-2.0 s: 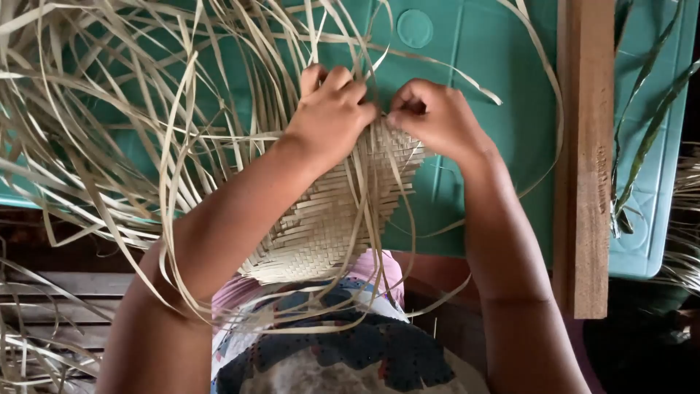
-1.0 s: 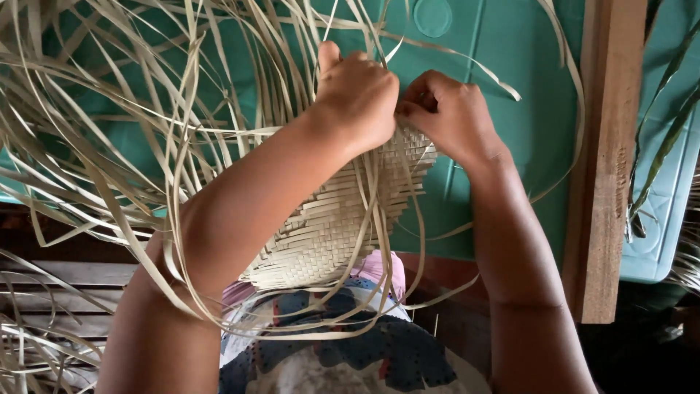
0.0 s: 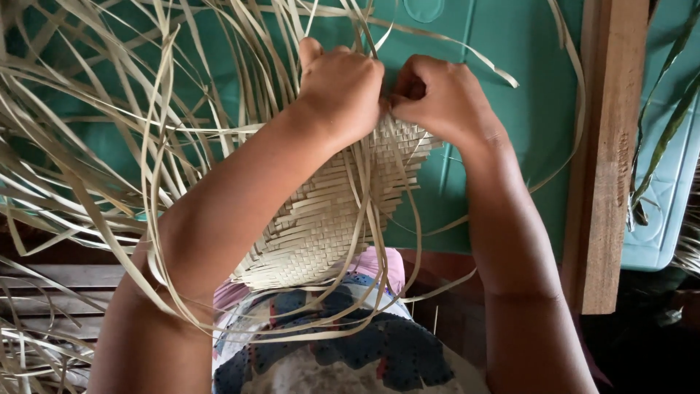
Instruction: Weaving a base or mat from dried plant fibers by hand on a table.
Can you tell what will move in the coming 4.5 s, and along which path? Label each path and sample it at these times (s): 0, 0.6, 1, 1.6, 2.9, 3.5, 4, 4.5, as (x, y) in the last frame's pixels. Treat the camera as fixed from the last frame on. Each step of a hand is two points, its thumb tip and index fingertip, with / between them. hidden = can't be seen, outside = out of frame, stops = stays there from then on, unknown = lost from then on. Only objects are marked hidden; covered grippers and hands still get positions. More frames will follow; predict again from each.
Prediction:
left hand: (371, 95)/(357, 112) (359, 99)/(366, 109) (348, 113)/(346, 131) (327, 103)/(341, 107) (347, 119)/(360, 100) (330, 144)/(351, 115) (318, 114)/(329, 86) (346, 126)/(355, 119)
right hand: (403, 108)/(398, 100) (403, 105)/(400, 95) (408, 98)/(397, 93) (395, 99)/(398, 92) (381, 72)/(364, 78) (380, 94)/(376, 96) (380, 119)/(382, 125) (388, 138)/(390, 101)

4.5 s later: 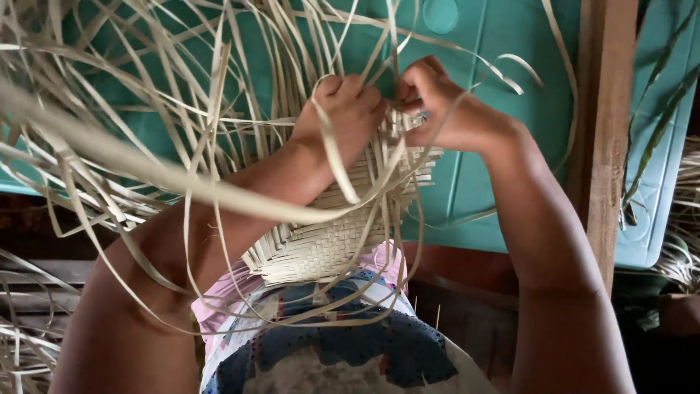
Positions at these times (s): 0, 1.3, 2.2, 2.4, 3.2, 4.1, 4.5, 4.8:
partly woven mat of dried palm strips: (341, 208) (342, 204) (343, 198) (344, 198) (341, 199) (347, 189) stops
left hand: (361, 125)/(369, 119) (375, 112)/(370, 121) (374, 90)/(380, 92) (383, 103)/(381, 94) (391, 106)/(387, 111) (397, 105)/(391, 115) stops
right hand: (403, 136)/(406, 101) (397, 86)/(398, 83) (408, 115)/(400, 122) (412, 114)/(400, 117) (403, 110)/(409, 106) (400, 125)/(402, 109) (405, 102)/(399, 103) (401, 92)/(396, 92)

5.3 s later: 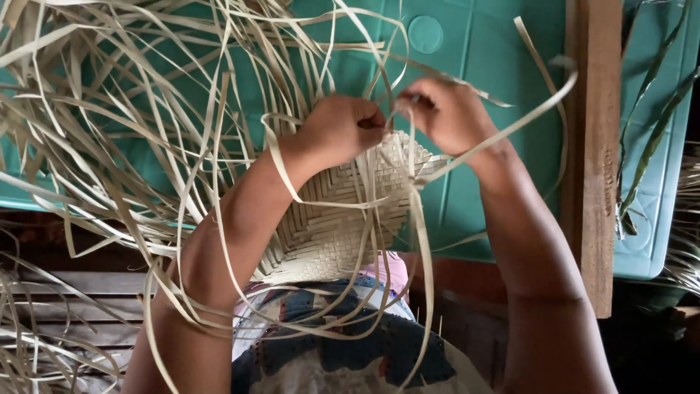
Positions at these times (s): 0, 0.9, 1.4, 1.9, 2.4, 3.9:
left hand: (385, 131)/(377, 138) (391, 132)/(386, 136) (390, 130)/(386, 133) (396, 130)/(392, 134) (393, 136)/(393, 134) (374, 128)/(399, 106)
right hand: (398, 105)/(400, 101) (401, 152)/(396, 155) (407, 170)/(410, 156) (411, 148)/(407, 137) (411, 130)/(398, 133) (464, 22)/(473, 32)

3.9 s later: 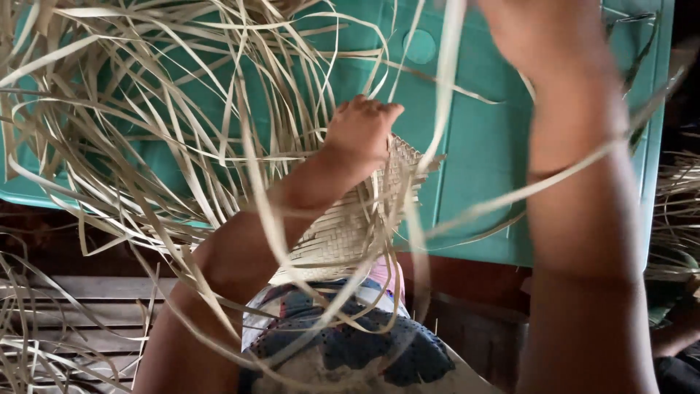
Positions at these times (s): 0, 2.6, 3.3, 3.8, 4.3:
left hand: (373, 133)/(396, 112) (381, 155)/(396, 140) (367, 162)/(389, 145) (379, 149)/(386, 147) (401, 117)/(381, 119)

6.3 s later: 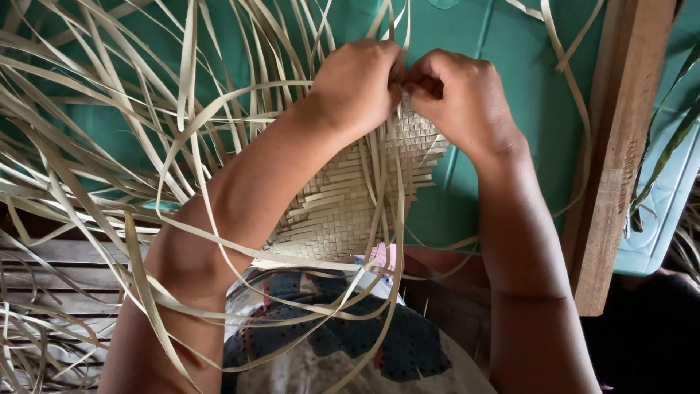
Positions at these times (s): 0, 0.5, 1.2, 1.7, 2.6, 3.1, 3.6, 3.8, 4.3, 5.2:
left hand: (387, 88)/(391, 83) (395, 92)/(389, 90) (395, 95)/(386, 84) (377, 91)/(376, 97) (367, 80)/(379, 83) (385, 77)/(390, 80) (368, 97)/(375, 96) (377, 94)/(374, 88) (378, 93)/(382, 100) (385, 70)/(382, 75)

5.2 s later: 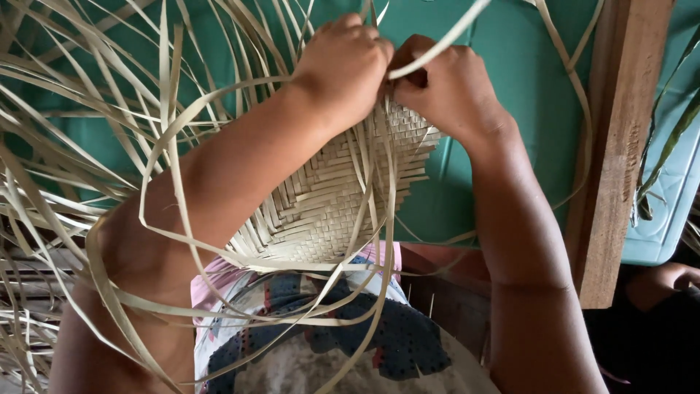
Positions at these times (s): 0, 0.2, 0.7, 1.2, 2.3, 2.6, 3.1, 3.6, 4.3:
left hand: (374, 66)/(371, 71) (375, 68)/(377, 63) (368, 79)/(375, 89) (360, 77)/(377, 79) (232, 3)/(88, 63) (372, 54)/(376, 64) (366, 68)/(370, 79) (362, 75)/(373, 81) (360, 119)/(365, 87)
right hand: (402, 86)/(397, 71) (398, 89)/(405, 73) (403, 86)/(405, 77) (401, 86)/(412, 83) (404, 79)/(380, 80) (404, 83)/(393, 70) (406, 74)/(398, 74) (397, 82)/(394, 76) (402, 86)/(385, 89)

